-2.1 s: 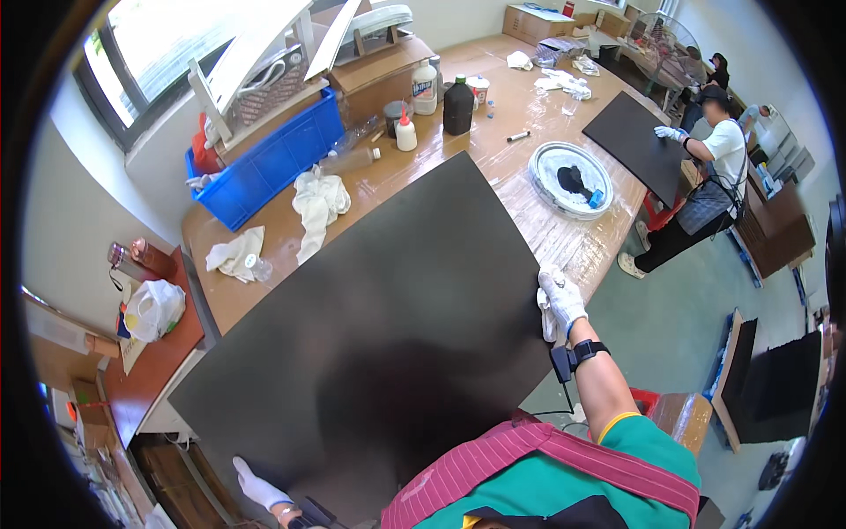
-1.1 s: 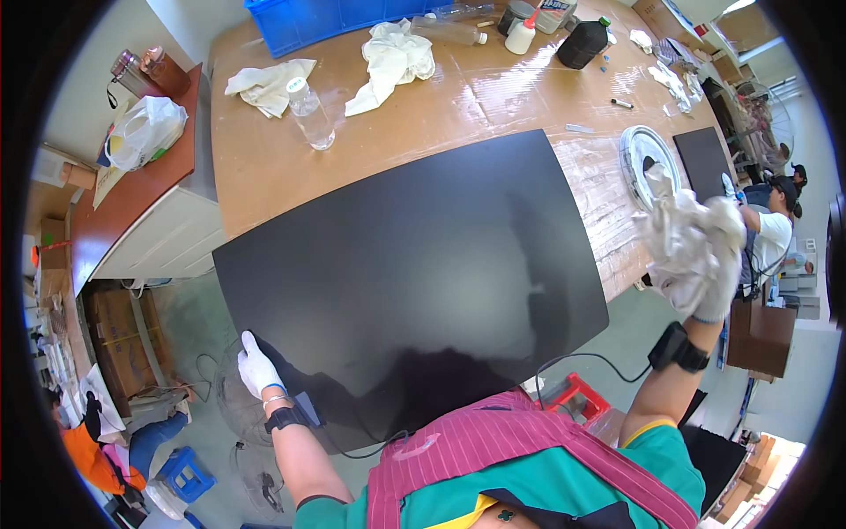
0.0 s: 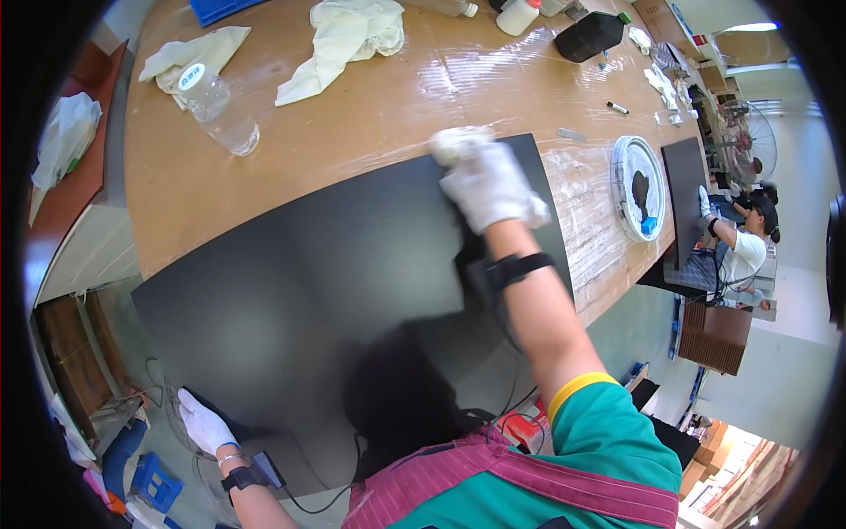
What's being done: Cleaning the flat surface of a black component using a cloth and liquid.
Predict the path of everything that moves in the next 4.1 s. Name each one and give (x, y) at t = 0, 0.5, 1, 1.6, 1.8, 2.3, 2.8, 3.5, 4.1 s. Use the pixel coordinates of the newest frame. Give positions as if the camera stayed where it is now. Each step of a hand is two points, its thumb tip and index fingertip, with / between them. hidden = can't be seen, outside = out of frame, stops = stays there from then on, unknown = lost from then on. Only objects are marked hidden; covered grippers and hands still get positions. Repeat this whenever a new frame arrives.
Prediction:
white wiping cloth: (460, 145) (497, 149) (426, 154) (395, 157) (362, 171) (321, 238) (526, 159) (524, 156) (501, 139)
clear plastic bottle with white cap: (219, 111) (219, 111) (219, 111) (219, 111) (219, 111) (219, 111) (222, 98) (418, 167) (244, 135)
right hand: (451, 165)/(449, 155) (493, 152)/(483, 141) (413, 172)/(417, 167) (389, 177)/(398, 169) (379, 185)/(387, 172) (292, 248)/(299, 227) (522, 170)/(531, 162) (520, 173)/(525, 159) (479, 155)/(483, 146)

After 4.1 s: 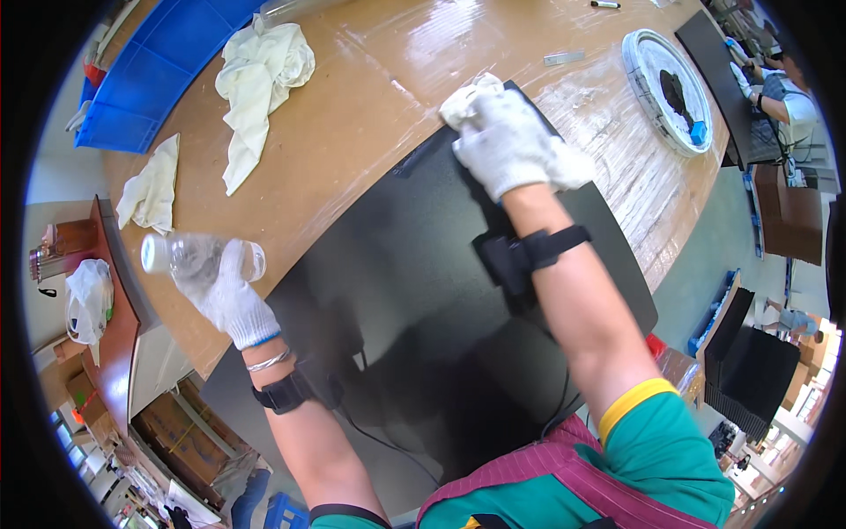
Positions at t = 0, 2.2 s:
white wiping cloth: (472, 103) (410, 149)
clear plastic bottle with white cap: (201, 258) (213, 281)
left hand: (235, 245)/(191, 239) (257, 302)/(239, 300)
right hand: (454, 134)/(456, 121) (427, 169)/(421, 145)

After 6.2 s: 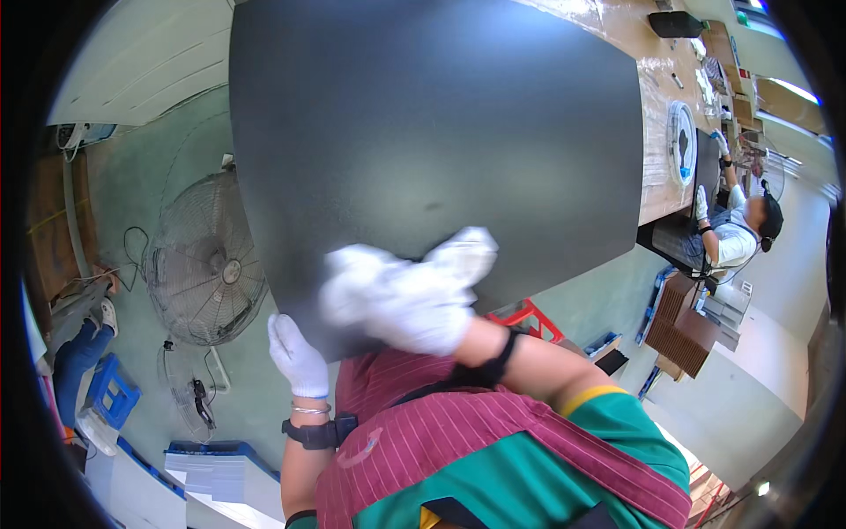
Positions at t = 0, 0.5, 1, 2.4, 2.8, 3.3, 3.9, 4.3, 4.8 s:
white wiping cloth: (397, 271) (381, 291) (428, 220) (455, 147) (428, 175) (430, 272) (419, 148) (524, 211) (581, 210)
left hand: (278, 318)/(282, 310) (253, 315)/(255, 294) (238, 351)/(274, 297) (278, 310)/(277, 300) (280, 310)/(278, 301) (285, 310)/(283, 303) (278, 316)/(276, 308) (269, 319)/(265, 311) (318, 298)/(308, 290)
right hand: (377, 293)/(362, 258) (341, 315)/(332, 292) (410, 256)/(410, 244) (455, 184)/(464, 163) (432, 209)/(437, 187) (440, 287)/(425, 246) (429, 181)/(427, 149) (518, 223)/(522, 208) (576, 214)/(577, 212)

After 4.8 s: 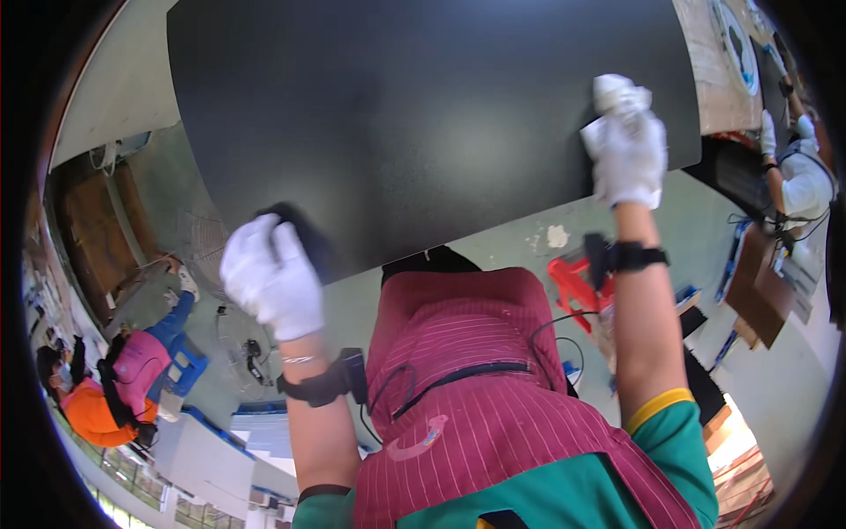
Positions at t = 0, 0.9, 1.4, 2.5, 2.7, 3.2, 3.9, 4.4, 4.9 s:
white wiping cloth: (617, 103) (628, 91) (633, 89) (325, 239) (346, 207) outside outside outside outside
left hand: (283, 226)/(270, 218) (366, 155)/(348, 159) (251, 263)/(262, 246) (246, 263)/(276, 239) (185, 267)/(192, 238) outside unknown
right hand: (610, 108)/(614, 108) (621, 96)/(635, 97) (623, 88)/(635, 74) (301, 280)/(291, 262) (321, 260)/(313, 251) outside outside outside outside

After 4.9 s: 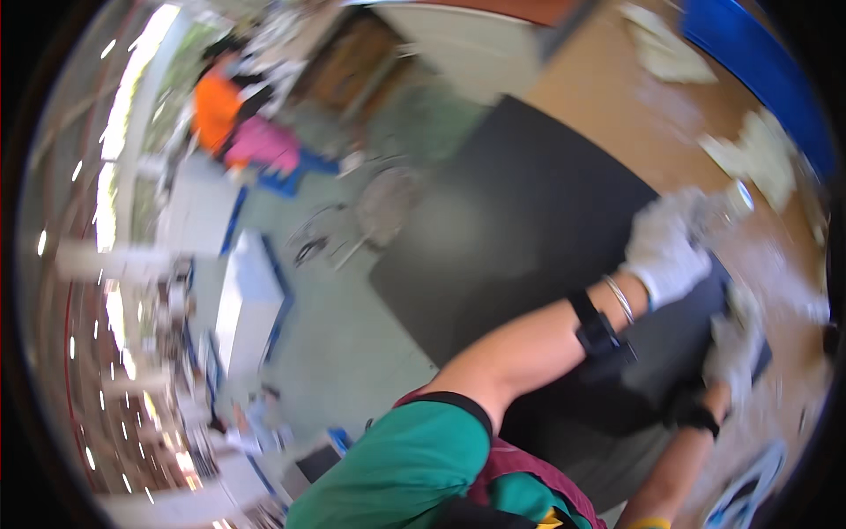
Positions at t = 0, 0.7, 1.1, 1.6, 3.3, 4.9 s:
white wiping cloth: (740, 311) (563, 211) (561, 216) (562, 279) (459, 291) (400, 273)
clear plastic bottle with white cap: (714, 214) (435, 346) (415, 347) (453, 287) hidden (615, 154)
left hand: (700, 245)/(697, 203) (456, 354)/(462, 328) (433, 344)/(441, 338) (475, 303)/(471, 267) (565, 335)/(570, 326) (519, 377)/(529, 363)
right hand: (722, 321)/(738, 289) (559, 220)/(563, 206) (554, 224)/(562, 209) (545, 298)/(546, 281) (460, 294)/(444, 280) (405, 293)/(406, 282)

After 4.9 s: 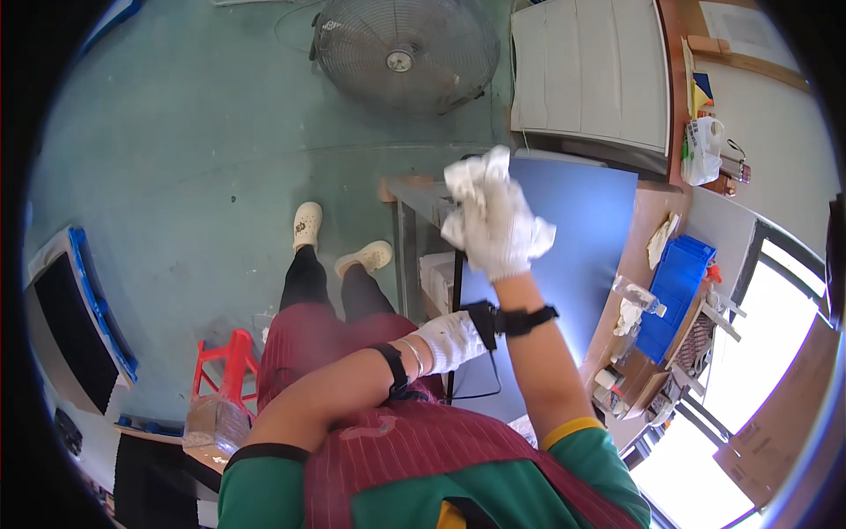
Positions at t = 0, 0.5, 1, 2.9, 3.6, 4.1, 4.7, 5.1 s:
white wiping cloth: (481, 183) (477, 227) (474, 262) (533, 234) (536, 269) (538, 269) (539, 270) (484, 218)
left hand: (458, 337)/(472, 329) (468, 347)/(487, 335) (464, 336)/(482, 328) (469, 321)/(472, 313) (448, 199)/(438, 203) (443, 192)/(434, 199) (450, 179)/(442, 188) (467, 155)/(462, 149)
right hand: (466, 207)/(474, 195) (457, 238)/(460, 217) (456, 266)/(458, 246) (520, 241)/(531, 236) (523, 275)/(533, 275) (524, 276)/(536, 274) (526, 277)/(536, 274) (471, 241)/(478, 213)

